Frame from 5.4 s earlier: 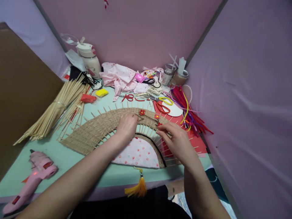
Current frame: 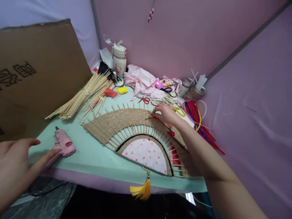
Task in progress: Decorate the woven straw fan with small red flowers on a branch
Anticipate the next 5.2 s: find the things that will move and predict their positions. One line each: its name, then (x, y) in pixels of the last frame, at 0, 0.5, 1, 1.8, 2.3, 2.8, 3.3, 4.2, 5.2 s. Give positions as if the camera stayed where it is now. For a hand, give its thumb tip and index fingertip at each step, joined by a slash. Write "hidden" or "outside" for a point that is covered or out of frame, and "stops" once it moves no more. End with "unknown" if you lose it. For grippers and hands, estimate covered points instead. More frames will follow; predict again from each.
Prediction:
pink hot glue gun: (62, 146) (61, 146) (64, 134) (131, 114) (134, 114) (134, 114) (132, 114) (131, 110) (129, 112)
small brown twig: (150, 117) (148, 118) (148, 119) (157, 106) (155, 106) (154, 106) (154, 106) (150, 109) (154, 106)
right hand: (155, 114)/(153, 115) (151, 117)/(149, 119) (150, 117)/(149, 120) (156, 107)/(157, 108) (155, 107)/(155, 108) (154, 107)/(154, 108) (154, 107)/(154, 108) (150, 112)/(150, 114) (155, 107)/(155, 109)

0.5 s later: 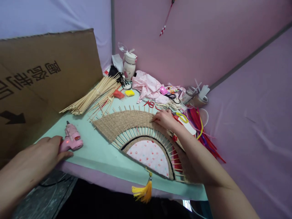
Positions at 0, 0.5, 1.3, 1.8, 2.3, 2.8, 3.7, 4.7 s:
pink hot glue gun: (71, 139) (77, 127) (139, 115) (141, 115) (141, 115) (140, 115) (139, 111) (138, 112)
small brown twig: (152, 121) (152, 122) (163, 110) (161, 109) (160, 109) (160, 109) (156, 112) (160, 110)
left hand: (68, 146)/(58, 153) (84, 134)/(77, 138) (144, 118)/(143, 124) (146, 119)/(144, 126) (146, 119)/(143, 127) (144, 119)/(140, 127) (145, 115)/(142, 123) (142, 117)/(139, 125)
right hand: (155, 120)/(153, 122) (155, 120)/(153, 122) (162, 110)/(162, 111) (161, 110)/(161, 111) (160, 110)/(160, 111) (160, 111)/(160, 111) (156, 114)/(156, 116) (161, 111)/(160, 112)

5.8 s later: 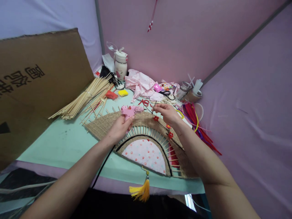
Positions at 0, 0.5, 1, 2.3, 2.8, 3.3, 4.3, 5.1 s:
pink hot glue gun: (130, 112) (100, 113) (86, 115) hidden (68, 140) (78, 132) stops
small brown twig: (154, 107) (149, 114) (146, 117) (149, 118) (148, 120) (149, 119) (152, 117) (153, 117)
left hand: (135, 116)/(131, 126) (107, 118)/(105, 123) (94, 121)/(90, 130) unknown
right hand: (154, 108)/(154, 110) (152, 115)/(150, 116) (149, 117)/(150, 119) (151, 114)/(152, 117) (150, 115)/(152, 118) (160, 105)/(159, 108) (164, 116)/(164, 117) (164, 114)/(163, 116)

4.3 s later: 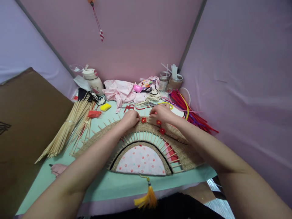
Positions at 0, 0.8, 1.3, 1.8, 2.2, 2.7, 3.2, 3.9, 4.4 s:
small bag of red clay: (94, 114) (94, 114) (94, 114) (94, 114) (94, 114) (96, 116) (112, 116) (131, 133) (128, 131)
left hand: (138, 119)/(139, 120) (137, 117)/(138, 118) (131, 118)/(133, 119) (130, 119)/(132, 120) (119, 112)/(122, 108) (93, 120)/(95, 113) (111, 122)/(119, 112) (133, 138)/(138, 132) (124, 135)/(128, 127)
right hand: (150, 116)/(151, 117) (149, 114)/(149, 116) (139, 116)/(139, 119) (138, 117)/(138, 119) (138, 115)/(139, 118) (137, 116)/(138, 118) (123, 108)/(119, 102) (137, 127)/(132, 128) (134, 132)/(133, 132)

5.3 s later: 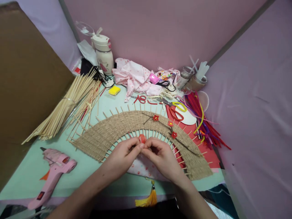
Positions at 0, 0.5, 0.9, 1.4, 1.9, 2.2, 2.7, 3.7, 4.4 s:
small bag of red clay: (142, 140) (144, 139) (145, 138) (142, 138) (144, 139) (147, 143) (146, 145) (146, 146) (140, 139)
left hand: (144, 144)/(140, 154) (144, 145)/(138, 155) (146, 144)/(142, 154) (143, 146)/(135, 156) (148, 153)/(144, 127) (142, 143)/(148, 134) (143, 144)/(148, 139) (143, 143)/(149, 138) (141, 139)/(146, 134)
right hand: (142, 149)/(145, 154) (148, 144)/(149, 150) (147, 147)/(148, 153) (152, 144)/(150, 149) (156, 141)/(155, 146) (158, 143)/(157, 149) (155, 146)/(149, 142) (153, 146)/(151, 145) (156, 137)/(155, 137)

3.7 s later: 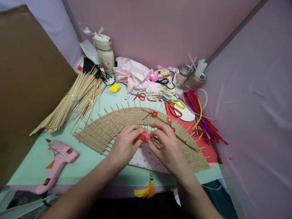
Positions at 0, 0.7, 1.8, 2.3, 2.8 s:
small bag of red clay: (144, 136) (137, 130) (92, 105) stops
small piece of red clay: hidden (154, 129) (141, 119) (142, 129) (169, 133)
left hand: (141, 136)/(147, 132) (140, 132)/(144, 127) (139, 123)/(141, 118) (140, 128)/(141, 126) (128, 89)/(125, 97)
right hand: (150, 137)/(148, 136) (153, 129)/(152, 129) (144, 121)/(142, 121) (143, 130)/(143, 130) (169, 136)/(166, 130)

